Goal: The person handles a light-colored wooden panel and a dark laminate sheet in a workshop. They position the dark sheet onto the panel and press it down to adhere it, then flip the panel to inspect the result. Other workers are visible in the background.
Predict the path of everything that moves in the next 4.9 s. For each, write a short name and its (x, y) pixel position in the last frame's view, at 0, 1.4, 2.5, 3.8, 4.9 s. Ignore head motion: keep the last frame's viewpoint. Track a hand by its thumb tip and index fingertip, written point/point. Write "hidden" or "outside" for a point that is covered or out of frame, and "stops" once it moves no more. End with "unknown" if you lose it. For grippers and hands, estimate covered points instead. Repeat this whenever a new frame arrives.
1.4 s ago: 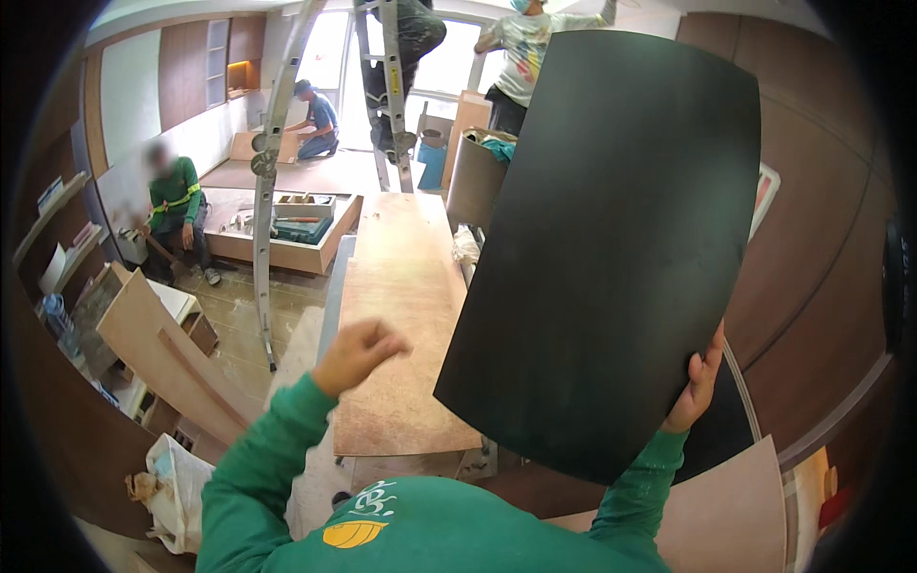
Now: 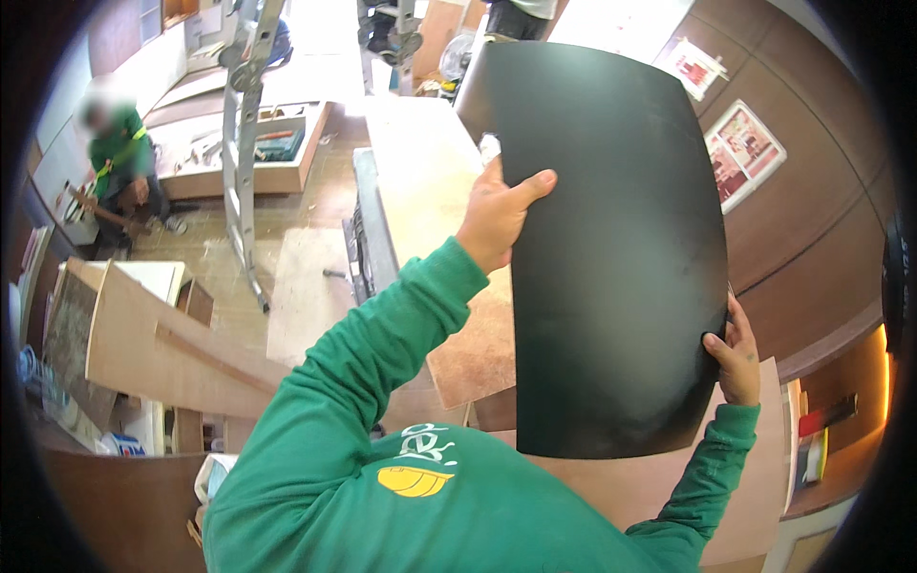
dark laminate sheet: (616, 241) (505, 239) (477, 246) stops
left hand: (553, 175)/(544, 148) (426, 190)/(415, 184) (404, 203)/(392, 199) stops
right hand: (709, 341)/(719, 295) (629, 304)/(645, 294) (592, 290)/(611, 263) stops

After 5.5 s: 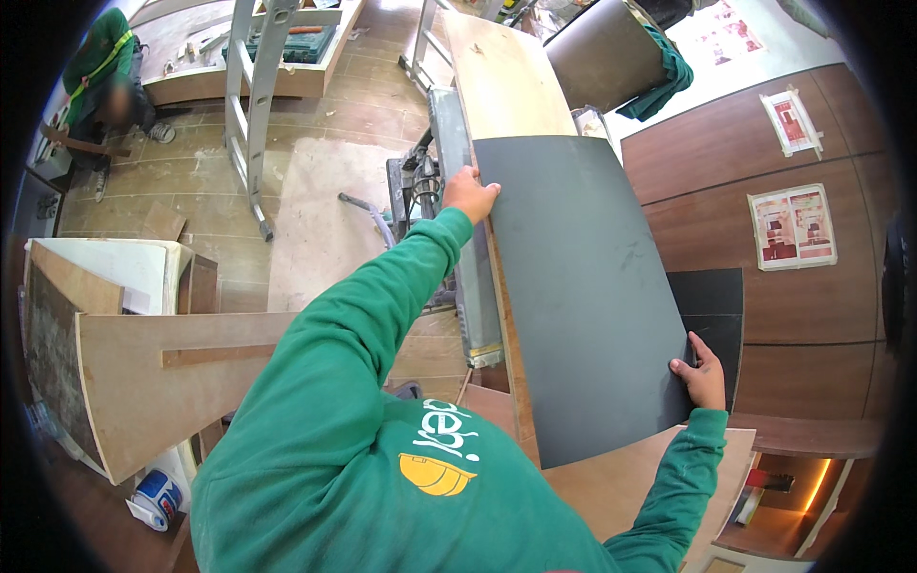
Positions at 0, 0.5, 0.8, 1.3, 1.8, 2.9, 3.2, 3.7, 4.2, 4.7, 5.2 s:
dark laminate sheet: (580, 279) (578, 279) (575, 278) (574, 277) (573, 275) (576, 289) (587, 309) (586, 310) (585, 326) (596, 338) (593, 322)
left hand: (496, 186)/(473, 171) (494, 188)/(474, 183) (493, 188)/(473, 184) (493, 187)/(474, 185) (494, 190)/(472, 183) (494, 233)/(489, 236) (490, 253)/(486, 257) (493, 281)/(491, 285) (510, 383)/(511, 387) (528, 401)/(520, 395) (537, 407)/(521, 392)
right hand: (676, 366)/(690, 335) (670, 369)/(685, 339) (670, 368)/(684, 340) (665, 368)/(679, 340) (661, 368)/(676, 340) (670, 367)/(682, 339) (665, 362)/(679, 335) (658, 363)/(675, 335) (662, 357)/(675, 327) (665, 350)/(670, 319) (656, 348)/(666, 317)

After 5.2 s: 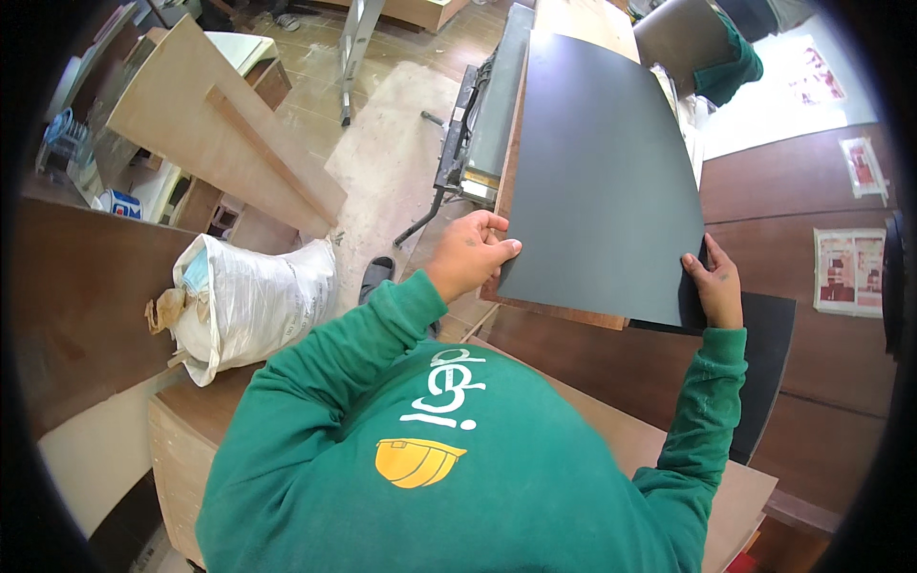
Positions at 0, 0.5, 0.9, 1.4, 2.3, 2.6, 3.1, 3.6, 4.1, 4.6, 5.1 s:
dark laminate sheet: (608, 169) (598, 166) (591, 168) (591, 168) (594, 163) (616, 156) (618, 148) (629, 161) (621, 160) (615, 154) (619, 148)
left hand: (518, 244)/(507, 230) (507, 243)/(498, 231) (505, 247)/(494, 236) (509, 250)/(497, 243) (508, 237)/(498, 234) (533, 225)/(519, 221) (525, 232)/(516, 226) (512, 103)/(507, 118) (544, 55)/(537, 58) stops
right hand: (687, 256)/(704, 235) (678, 258)/(697, 239) (676, 262)/(695, 243) (677, 265)/(697, 246) (705, 255)/(720, 232) (762, 235)/(765, 206) (745, 241)/(753, 211) (743, 257)/(750, 228) (751, 270)/(759, 248) (742, 269)/(756, 245) (747, 264)/(757, 245)

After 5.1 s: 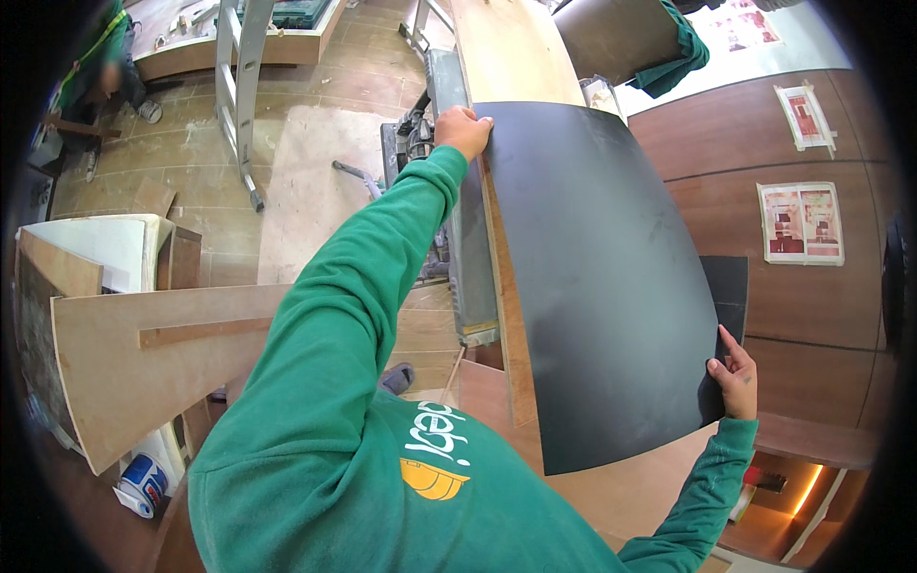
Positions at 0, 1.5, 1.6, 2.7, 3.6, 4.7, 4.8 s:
dark laminate sheet: (602, 265) (599, 267) (599, 266) (601, 268) (595, 266) (583, 257) (582, 257)
left hand: (490, 121)/(471, 121) (470, 105)/(459, 108) (467, 101)/(457, 103) (482, 104)/(475, 107) (499, 171)/(490, 182) (494, 189)/(485, 198) (493, 188)/(484, 197)
right hand: (712, 364)/(720, 328) (711, 365)/(719, 330) (711, 364)/(719, 329) (709, 366)/(716, 330) (696, 367)/(703, 332) (682, 366)/(689, 334) (682, 365)/(689, 335)

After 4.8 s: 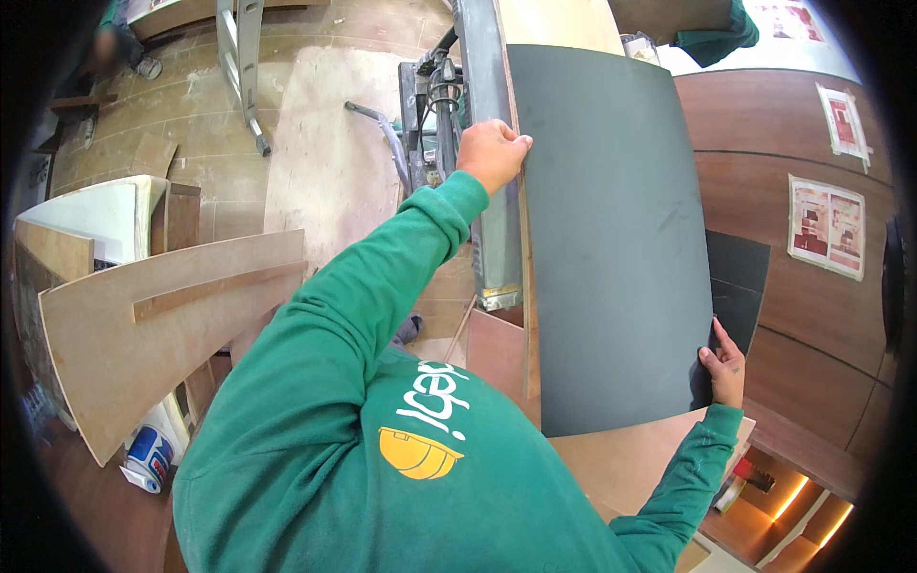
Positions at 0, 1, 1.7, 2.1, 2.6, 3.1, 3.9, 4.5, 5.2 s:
dark laminate sheet: (616, 225) (612, 226) (612, 225) (613, 224) (614, 225) (615, 246) (611, 267) (608, 263) (617, 243)
left hand: (526, 139)/(515, 148) (523, 140)/(513, 147) (511, 76)/(506, 78) (510, 74)/(505, 78) (502, 97)/(499, 110) (524, 247)/(520, 255) (530, 291)/(524, 286) (524, 289)/(519, 288) (536, 179)/(525, 178)
right hand: (703, 353)/(712, 321) (696, 353)/(708, 321) (695, 354)/(704, 321) (698, 353)/(707, 319) (702, 349)/(711, 318) (703, 332)/(709, 300) (685, 324)/(698, 294) (679, 322)/(693, 292) (690, 328)/(704, 295)

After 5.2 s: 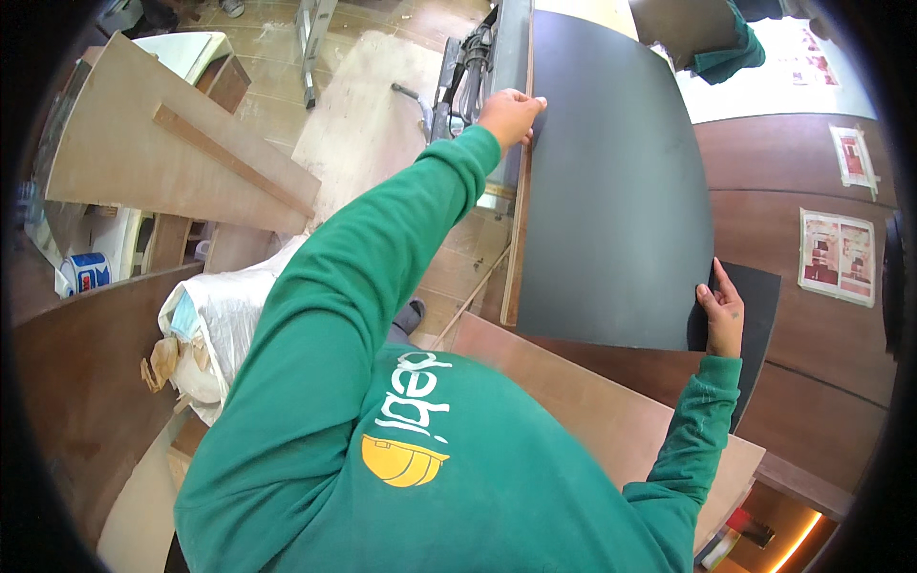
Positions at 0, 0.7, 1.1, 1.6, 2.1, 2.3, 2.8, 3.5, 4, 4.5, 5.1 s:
left hand: (544, 102)/(535, 109) (550, 72)/(538, 69) (544, 67)/(529, 61) (533, 16)/(530, 17) (533, 23)/(532, 24) (532, 24)/(532, 23) (532, 29)/(527, 31) (538, 31)/(531, 31) (536, 29)/(528, 30) (540, 26)/(535, 27) (540, 25)/(534, 25)
right hand: (700, 286)/(712, 259) (711, 298)/(723, 271) (710, 302)/(722, 275) (708, 310)/(718, 284) stops

